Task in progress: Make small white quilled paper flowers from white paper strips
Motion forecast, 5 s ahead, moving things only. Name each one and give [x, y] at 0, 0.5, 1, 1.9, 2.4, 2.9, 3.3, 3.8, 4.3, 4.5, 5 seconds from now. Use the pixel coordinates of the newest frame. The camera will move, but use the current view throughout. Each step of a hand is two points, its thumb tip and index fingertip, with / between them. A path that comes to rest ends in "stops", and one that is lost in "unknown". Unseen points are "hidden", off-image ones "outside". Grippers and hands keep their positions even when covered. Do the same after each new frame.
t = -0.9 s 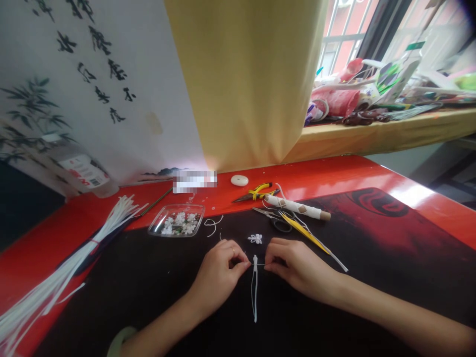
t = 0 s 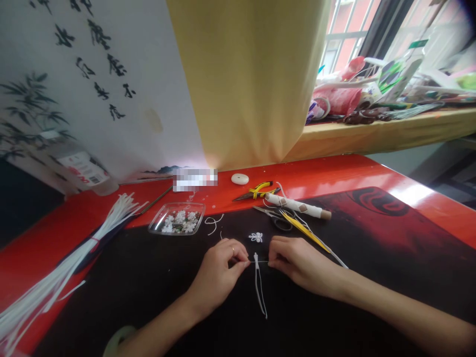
folded white paper strip piece: [258, 276] [264, 289] [265, 288] [264, 289] [260, 292] [247, 282] [248, 286] [255, 263] [247, 275] [248, 273] [249, 271]
left hand: [247, 260]/[249, 268] [263, 277]/[260, 279] [259, 264]/[253, 263] [259, 270]/[260, 272] [255, 271]/[256, 271] [249, 265]/[253, 271] [248, 264]/[255, 270] [248, 263]/[253, 272] [250, 260]/[257, 264] [247, 257]/[252, 260] [243, 253]/[243, 264]
right hand: [277, 261]/[278, 268] [276, 262]/[277, 268] [273, 273]/[271, 275] [268, 266]/[264, 272] [268, 278]/[261, 275] [262, 265]/[259, 263] [264, 262]/[259, 265] [264, 260]/[257, 257] [269, 267]/[264, 270] [270, 264]/[267, 269] [278, 265]/[267, 271]

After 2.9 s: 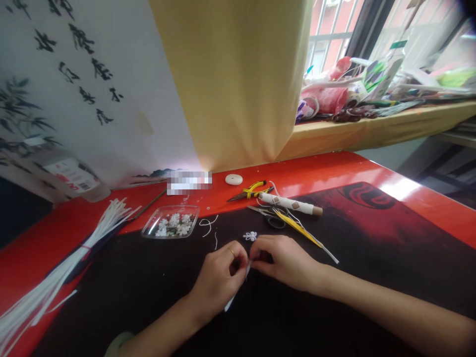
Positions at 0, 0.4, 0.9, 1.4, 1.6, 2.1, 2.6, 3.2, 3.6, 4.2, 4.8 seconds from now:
folded white paper strip piece: [242, 281] [243, 285] [249, 262] [242, 274] [243, 272] [243, 270] [243, 266] [242, 261] [230, 232] [217, 231] [217, 238]
black-handled scissors: [269, 216] [269, 216] [269, 216] [269, 216] [269, 216] [269, 216] [269, 216] [270, 215] [270, 216] [256, 248] [255, 243]
left hand: [244, 264]/[248, 269] [242, 263]/[249, 269] [243, 262]/[247, 270] [245, 259]/[251, 263] [242, 256]/[247, 259] [237, 253]/[238, 263] [239, 254]/[237, 264] [239, 264]/[238, 265] [229, 235]/[228, 228] [220, 232]/[216, 226] [224, 233]/[216, 227]
right hand: [257, 263]/[254, 261] [258, 260]/[254, 264] [258, 259]/[252, 256] [263, 265]/[259, 268] [265, 262]/[261, 267] [272, 262]/[262, 269] [271, 260]/[261, 260] [286, 216]/[279, 212] [288, 223]/[273, 209] [270, 263]/[251, 238] [267, 253]/[255, 229]

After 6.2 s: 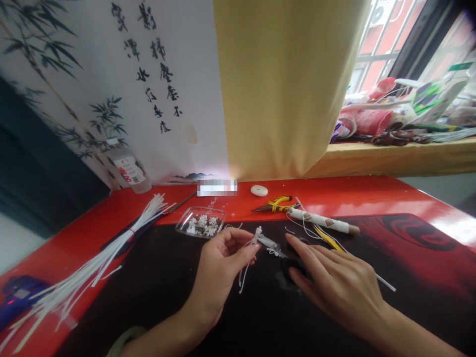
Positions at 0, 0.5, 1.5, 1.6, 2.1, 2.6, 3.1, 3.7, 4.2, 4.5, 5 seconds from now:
folded white paper strip piece: [254, 243] [253, 240] [259, 236] [259, 236] [260, 236] [247, 245] [271, 266] [282, 220] [275, 220] [280, 222] [278, 212]
black-handled scissors: [286, 256] [285, 256] [292, 267] [292, 268] [291, 269] [298, 265] [305, 267] stops
left hand: [259, 245]/[253, 238] [258, 242]/[254, 237] [256, 242]/[257, 244] [257, 242]/[258, 244] [256, 241]/[257, 245] [250, 234]/[249, 224] [277, 258]/[272, 240] [287, 222]/[285, 212] [284, 221]/[275, 213] [289, 226]/[281, 219] [283, 224]/[279, 200]
right hand: [296, 263]/[290, 237] [295, 265]/[288, 245] [298, 261]/[279, 274] [296, 264]/[279, 276] [294, 275]/[281, 281] [315, 275]/[312, 273] [277, 253]/[276, 260] [284, 211]/[290, 224] [290, 226]/[279, 217] [284, 236]/[277, 225] [295, 230]/[279, 204]

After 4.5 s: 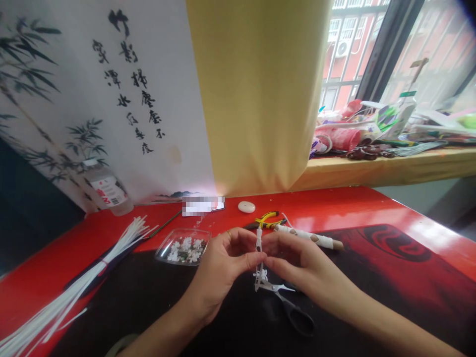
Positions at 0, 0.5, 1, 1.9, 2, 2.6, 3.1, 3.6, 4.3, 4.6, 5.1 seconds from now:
folded white paper strip piece: [259, 248] [257, 236] [260, 239] [266, 247] [266, 247] [265, 250] [265, 252] [264, 246] [268, 253] [266, 258] [270, 260]
left hand: [267, 252]/[260, 243] [262, 250]/[258, 223] [258, 250]/[258, 228] [256, 252]/[267, 243] [255, 252]/[265, 243] [257, 255]/[262, 246] [256, 253]/[262, 248] [265, 262]/[265, 242] [255, 252]/[264, 251] [273, 273]/[266, 252] [260, 269]/[267, 264]
right hand: [263, 263]/[257, 250] [274, 256]/[258, 228] [282, 250]/[261, 227] [282, 256]/[269, 240] [282, 255]/[270, 241] [280, 257]/[269, 245] [279, 256]/[269, 248] [271, 252]/[262, 230] [269, 255]/[262, 244] [271, 258]/[266, 257] [279, 264]/[268, 260]

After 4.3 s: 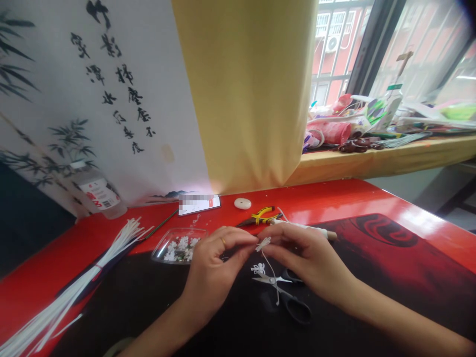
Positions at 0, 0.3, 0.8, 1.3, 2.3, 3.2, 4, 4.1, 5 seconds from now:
folded white paper strip piece: [263, 246] [262, 251] [266, 253] [269, 255] [273, 260] [272, 260] [231, 224] [225, 221] [226, 234]
left hand: [251, 246]/[260, 245] [269, 266]/[261, 245] [256, 262]/[263, 257] [259, 261]/[266, 258] [258, 267]/[267, 263] [256, 264]/[266, 260] [232, 225]/[231, 220] [229, 223]/[226, 220] [228, 220]/[221, 217]
right hand: [265, 248]/[258, 238] [267, 251]/[262, 250] [275, 256]/[264, 253] [280, 261]/[269, 257] [281, 266]/[272, 266] [280, 266]/[276, 264] [272, 262]/[274, 264] [279, 282]/[282, 275] [302, 219]/[306, 223]

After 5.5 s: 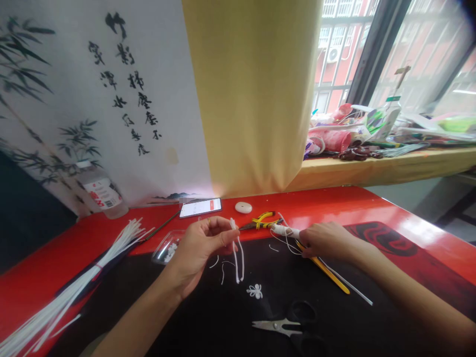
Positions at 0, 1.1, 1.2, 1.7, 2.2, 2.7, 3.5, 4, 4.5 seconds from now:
folded white paper strip piece: [237, 245] [238, 245] [238, 247] [248, 262] [252, 266] [255, 267] [260, 272] [256, 263] [249, 254]
yellow tweezers: [325, 269] [290, 215] [286, 216] [271, 250] [270, 249] [273, 251] [273, 253] [271, 251] [273, 248]
left hand: [242, 235]/[234, 230] [241, 236]/[242, 229] [241, 236]/[244, 232] [256, 253]/[257, 245] [258, 258]/[256, 247] [261, 259]/[256, 249] [252, 241]/[257, 253] [246, 238]/[251, 246] [242, 234]/[244, 238]
right hand: [308, 248]/[311, 248] [290, 220]/[276, 210] [288, 226]/[271, 207] [277, 254]/[269, 245] [277, 255]/[267, 246] [273, 255]/[268, 253] [271, 255]/[268, 260] [276, 254]/[269, 254] [280, 252]/[274, 251]

